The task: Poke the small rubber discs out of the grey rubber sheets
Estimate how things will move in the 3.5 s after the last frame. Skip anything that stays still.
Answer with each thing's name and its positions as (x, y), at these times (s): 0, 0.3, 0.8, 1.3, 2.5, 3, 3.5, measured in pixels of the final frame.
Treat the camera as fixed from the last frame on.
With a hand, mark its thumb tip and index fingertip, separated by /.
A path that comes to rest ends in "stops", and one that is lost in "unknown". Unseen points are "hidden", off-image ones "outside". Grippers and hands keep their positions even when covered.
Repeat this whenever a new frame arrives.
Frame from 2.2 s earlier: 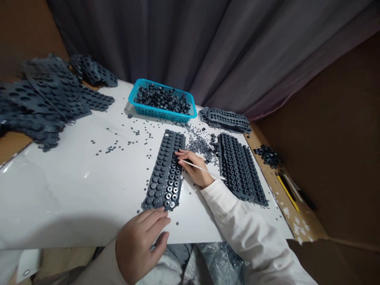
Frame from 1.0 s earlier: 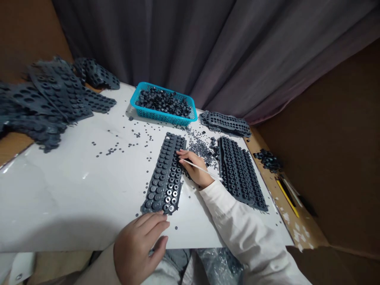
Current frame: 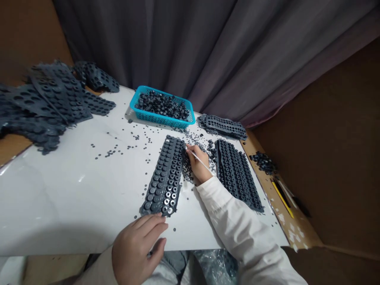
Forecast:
thin white poking stick: (201, 162) (205, 163) (200, 166) (197, 170) (199, 168) (200, 162) (214, 154)
right hand: (188, 150)/(186, 150) (183, 158)/(182, 158) (181, 158)/(179, 158) (179, 159)/(177, 160) (186, 151)/(183, 152) (182, 155)/(181, 155) (193, 144)/(191, 144)

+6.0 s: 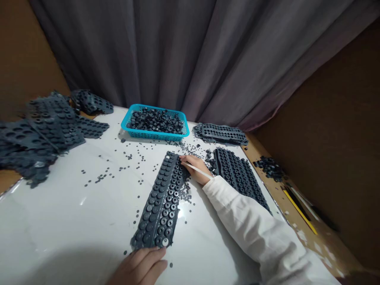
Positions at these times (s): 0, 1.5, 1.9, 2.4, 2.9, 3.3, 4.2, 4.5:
thin white poking stick: (199, 171) (208, 159) (196, 267) (193, 272) (193, 277) (198, 265) (194, 248) (193, 249)
right hand: (182, 163)/(180, 164) (190, 151)/(188, 151) (160, 247)/(154, 246) (157, 263)/(152, 257) (155, 254)/(153, 252) (157, 236)/(155, 235) (159, 233)/(158, 231) (159, 232)/(157, 230)

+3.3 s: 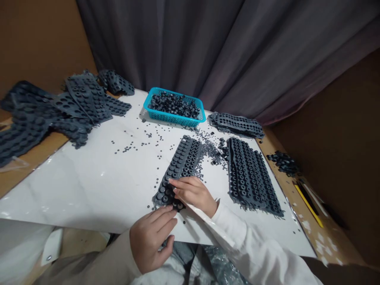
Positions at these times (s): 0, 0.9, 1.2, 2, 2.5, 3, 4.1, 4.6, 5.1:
thin white poking stick: (209, 222) (206, 210) (205, 212) (206, 203) (208, 190) (206, 188) (206, 188) (207, 177) (209, 171)
right hand: (175, 198)/(173, 197) (176, 196)/(175, 195) (176, 196)/(174, 195) (178, 190)/(177, 189) (186, 175)/(182, 174) (183, 178)/(181, 177) (183, 171)/(180, 171) (186, 166)/(184, 166) (192, 157)/(189, 157)

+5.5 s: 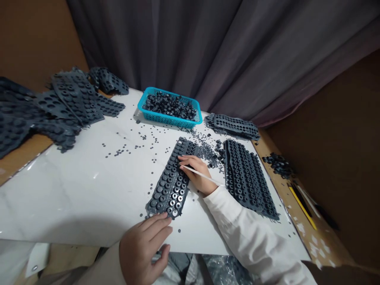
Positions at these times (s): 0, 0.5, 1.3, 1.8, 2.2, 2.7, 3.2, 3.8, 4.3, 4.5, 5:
thin white poking stick: (202, 175) (205, 168) (207, 168) (204, 174) (204, 168) (205, 166) (203, 165) (206, 160) (200, 163) (208, 152) (202, 159)
right hand: (181, 167)/(179, 167) (186, 158)/(184, 157) (184, 162)/(182, 162) (185, 158)/(182, 158) (183, 161)/(181, 161) (189, 153)/(185, 152) (185, 158)/(183, 158) (187, 152)/(186, 152) (187, 147)/(184, 147) (190, 145)/(188, 145) (187, 147)/(184, 147)

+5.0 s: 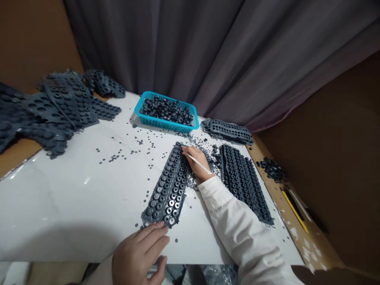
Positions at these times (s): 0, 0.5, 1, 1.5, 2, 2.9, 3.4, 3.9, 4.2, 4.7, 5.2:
thin white poking stick: (199, 165) (206, 155) (205, 155) (202, 154) (202, 153) (202, 195) (191, 239) (191, 250) (194, 252) (190, 239) (192, 233)
left hand: (158, 252)/(171, 240) (158, 252)/(171, 241) (157, 251)/(171, 240) (157, 250)/(172, 240) (158, 251)/(171, 241) (160, 250)/(172, 242) (162, 254)/(169, 248) (161, 255)/(171, 244) stops
right hand: (184, 153)/(181, 153) (186, 151)/(185, 152) (190, 143)/(188, 143) (185, 147)/(184, 148) (186, 148)/(184, 148) (172, 188)/(170, 188) (159, 231)/(155, 224) (158, 226)/(156, 221) (158, 227)/(157, 222) (158, 224)/(157, 218) (158, 229)/(156, 222)

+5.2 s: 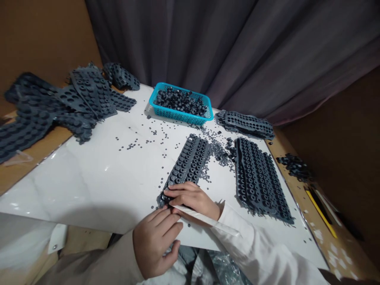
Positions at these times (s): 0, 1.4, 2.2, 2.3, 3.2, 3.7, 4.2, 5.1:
thin white poking stick: (205, 219) (207, 229) (208, 218) (210, 223) (208, 196) (207, 200) (209, 192) (214, 179)
right hand: (173, 212)/(171, 206) (173, 199)/(172, 198) (175, 202)/(173, 199) (176, 197)/(173, 196) (182, 182)/(180, 180) (179, 186)/(178, 184) (182, 183)/(180, 179) (186, 172)/(183, 169)

